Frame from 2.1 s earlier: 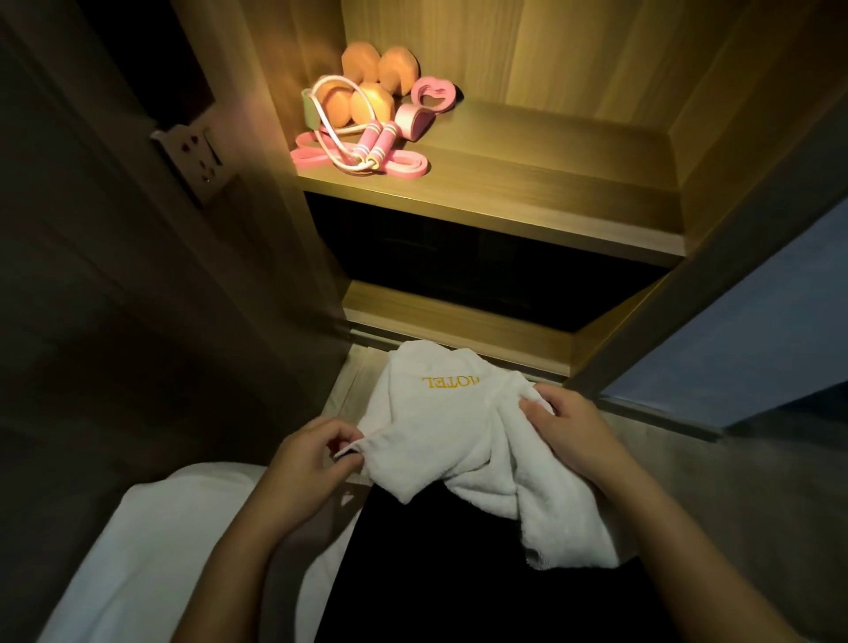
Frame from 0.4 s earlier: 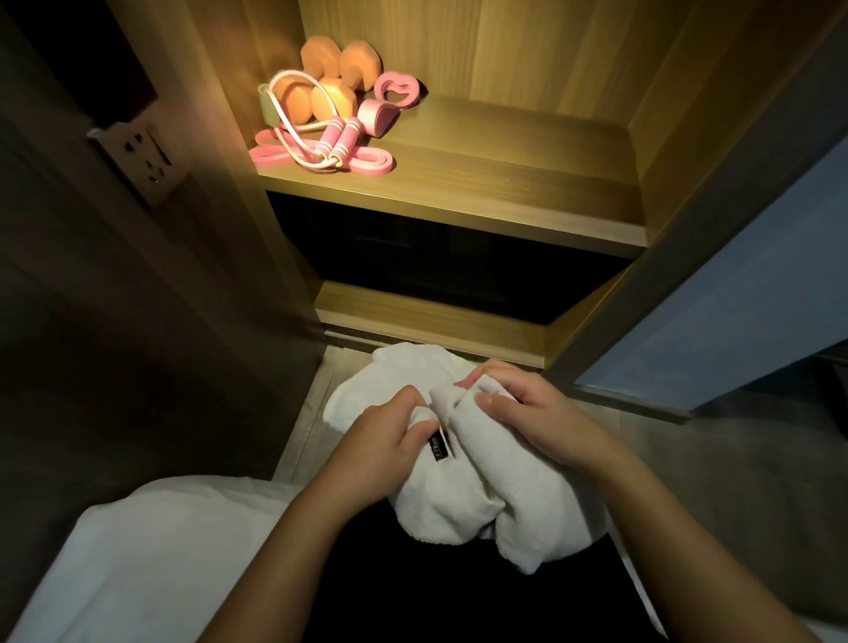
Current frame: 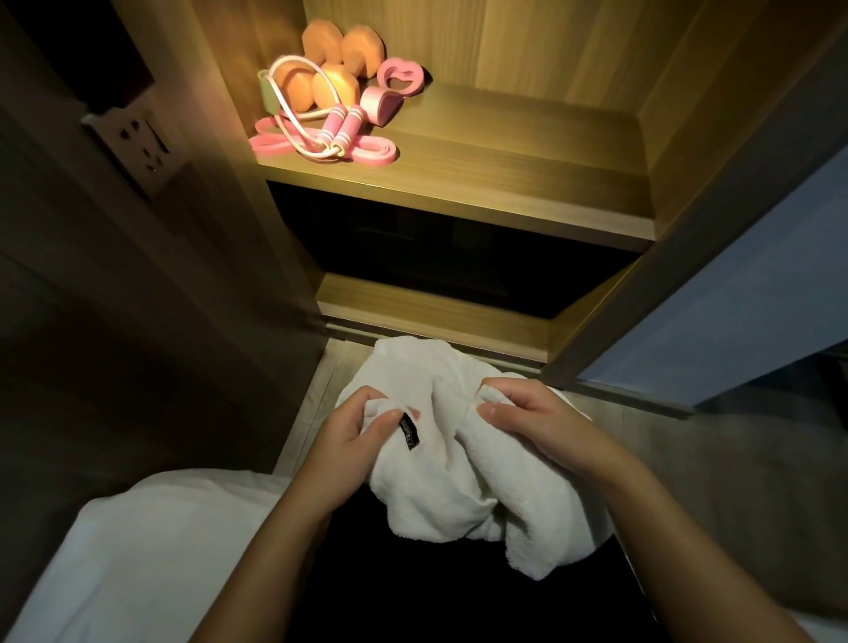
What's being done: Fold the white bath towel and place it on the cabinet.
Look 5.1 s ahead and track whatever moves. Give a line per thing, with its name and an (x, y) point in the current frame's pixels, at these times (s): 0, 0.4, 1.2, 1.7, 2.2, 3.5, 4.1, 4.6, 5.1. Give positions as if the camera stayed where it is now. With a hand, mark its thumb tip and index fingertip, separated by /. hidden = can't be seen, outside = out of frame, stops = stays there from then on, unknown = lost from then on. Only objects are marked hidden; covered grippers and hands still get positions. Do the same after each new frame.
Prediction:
white bath towel: (470, 457) (470, 450) (505, 401) (529, 400) (527, 317) (494, 397) (487, 336) (471, 264) (500, 241)
left hand: (399, 407)/(401, 408) (392, 393)/(382, 409) (435, 344)/(418, 361) (457, 345)/(453, 358) (492, 206)/(492, 227) (486, 314)/(489, 306) (410, 207)/(414, 228) (47, 24)/(72, 40) outside
right hand: (475, 403)/(494, 426) (479, 402)/(500, 417) (530, 334)/(519, 355) (552, 309)/(552, 336) (557, 207)/(569, 243) (507, 337)/(496, 357) (589, 244)/(563, 246) outside outside

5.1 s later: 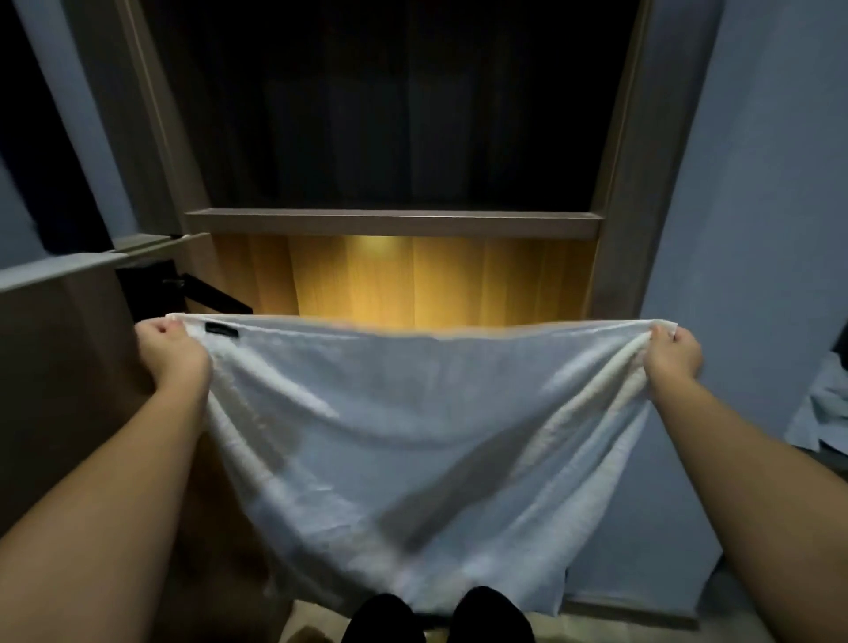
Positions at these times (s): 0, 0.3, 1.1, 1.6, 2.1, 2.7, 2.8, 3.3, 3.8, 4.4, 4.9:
white bath towel: (424, 451) (426, 460) (437, 478) (422, 499) (438, 477) (450, 458) (452, 460) (449, 477) (450, 480) (456, 456) (445, 478)
left hand: (169, 317)/(181, 323) (170, 322)/(176, 328) (366, 314)/(366, 318) (424, 345)/(423, 359) (387, 525)/(387, 509) (327, 572)/(325, 559) (311, 589)/(308, 579) (289, 557)/(292, 560) (240, 587)/(235, 603) (316, 461)/(325, 461) (443, 349)/(449, 353)
right hand: (661, 327)/(650, 338) (661, 325)/(650, 337) (487, 333)/(488, 352) (425, 385)/(436, 396) (456, 338)/(459, 360) (513, 275)/(503, 289) (523, 280)/(513, 292) (545, 305)/(534, 312) (551, 305)/(541, 312) (467, 330)/(466, 347) (437, 371)/(433, 383)

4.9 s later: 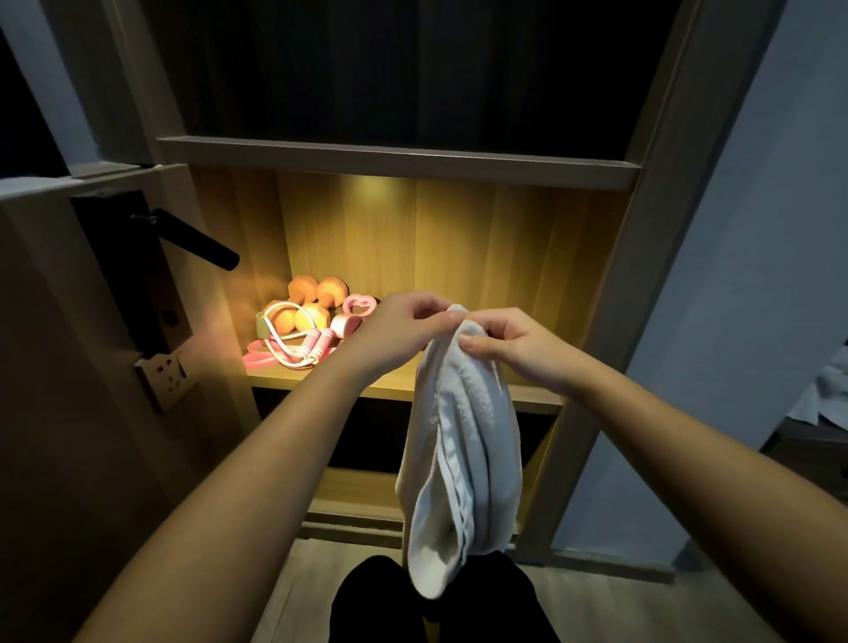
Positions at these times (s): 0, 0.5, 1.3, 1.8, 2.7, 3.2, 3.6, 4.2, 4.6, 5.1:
white bath towel: (458, 451) (441, 458) (429, 429) (405, 431) (412, 424) (414, 449) (423, 454) (416, 450) (406, 452) (412, 455)
left hand: (460, 308)/(466, 314) (309, 269)/(318, 291) (397, 257)/(399, 276) (298, 226)/(308, 240) (303, 236)/(311, 250) (311, 253)/(318, 267) (303, 249)/(310, 263) (428, 295)/(426, 313) (431, 319)/(426, 335) (427, 309)/(424, 331)
right hand: (456, 333)/(447, 346) (551, 274)/(539, 288) (476, 400)/(479, 397) (582, 493)/(580, 495) (604, 522)/(580, 523) (606, 587)/(613, 575) (648, 573)/(639, 573) (502, 387)/(493, 373) (443, 337)/(436, 319) (463, 314)/(456, 323)

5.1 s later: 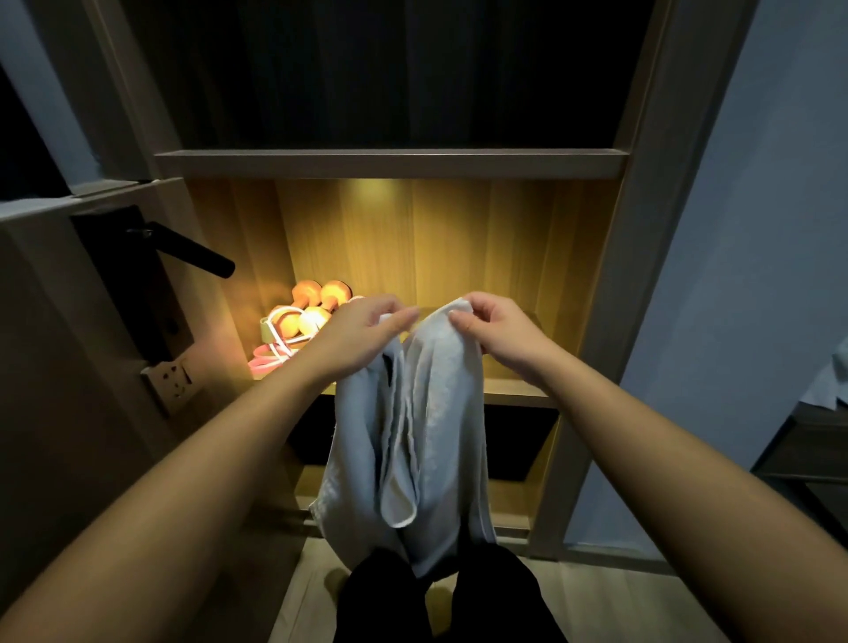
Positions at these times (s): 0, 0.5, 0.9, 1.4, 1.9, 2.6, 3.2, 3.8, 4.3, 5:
white bath towel: (404, 451) (427, 449) (420, 438) (414, 423) (426, 433) (430, 426) (427, 426) (406, 416) (396, 357) (427, 257)
left hand: (413, 306)/(411, 328) (200, 323)/(178, 322) (165, 327)/(156, 338) (267, 220)/(273, 225) (279, 291)/(282, 287) (408, 299)/(406, 300) (414, 293)/(414, 295) (417, 275)/(393, 290) (397, 254)/(388, 253) (313, 143)/(313, 135)
right hand: (450, 310)/(445, 320) (634, 289)/(632, 297) (645, 294)/(647, 301) (529, 201)/(520, 209) (544, 257)/(540, 262) (428, 276)/(435, 292) (421, 284)/(412, 286) (412, 296)/(398, 279) (423, 194)/(419, 188) (509, 21)/(509, 17)

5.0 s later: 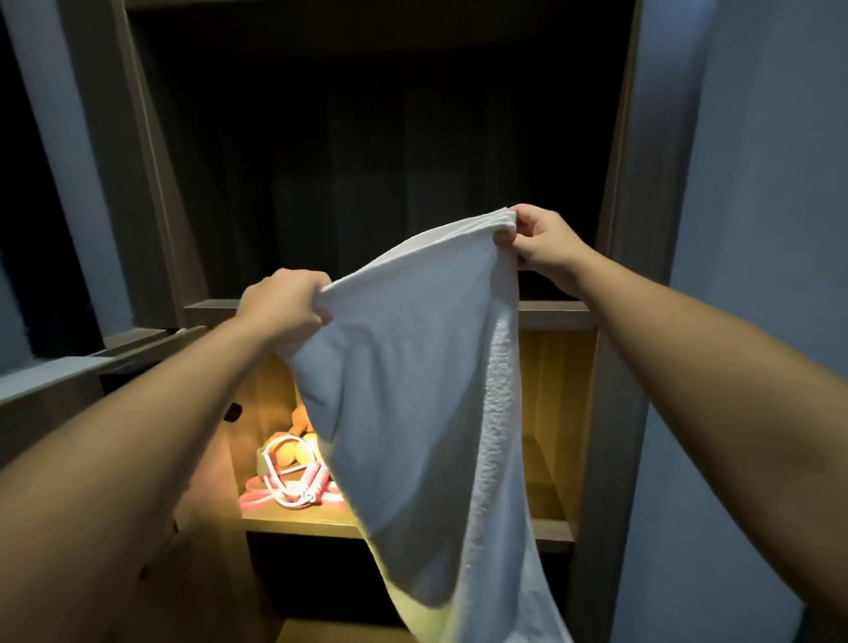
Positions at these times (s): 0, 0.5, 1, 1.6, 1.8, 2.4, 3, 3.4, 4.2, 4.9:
white bath towel: (424, 411) (421, 463) outside outside outside outside outside outside (447, 590) (457, 596)
left hand: (326, 311)/(326, 307) (334, 332)/(329, 328) outside outside outside outside outside outside (335, 561)/(348, 555) outside/(354, 622)
right hand: (487, 229)/(487, 224) (523, 281)/(513, 281) (530, 574)/(516, 587) outside outside outside outside (574, 608)/(565, 609) (520, 423)/(511, 424) (514, 445)/(506, 445)

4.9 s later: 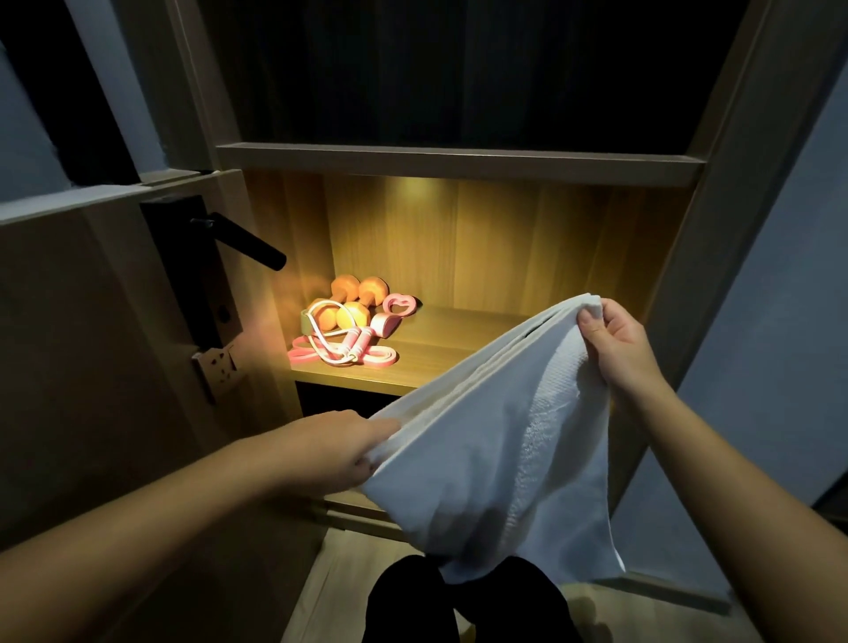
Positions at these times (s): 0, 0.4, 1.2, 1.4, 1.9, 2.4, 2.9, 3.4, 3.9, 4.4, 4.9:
white bath towel: (504, 437) (500, 448) (505, 457) (502, 458) (498, 447) (515, 441) (496, 407) (490, 317) (508, 312) (485, 318) (517, 324)
left hand: (391, 466)/(404, 449) (386, 432)/(386, 428) (390, 450)/(381, 468) (373, 408)/(373, 432) (369, 392)/(351, 405) (368, 436)/(398, 426) (367, 289)/(362, 295) (359, 98)/(349, 83) (366, 76)/(372, 95) (363, 100)/(363, 149) (381, 217)/(378, 212)
right hand: (577, 308)/(567, 308) (597, 318)/(586, 319) (586, 333)/(575, 335) (593, 335)/(580, 334) (605, 325)/(591, 322) (611, 320)/(593, 322) (618, 245)/(614, 243) (670, 95)/(657, 118) (664, 77)/(651, 99) (655, 106)/(639, 122) (641, 109)/(630, 118)

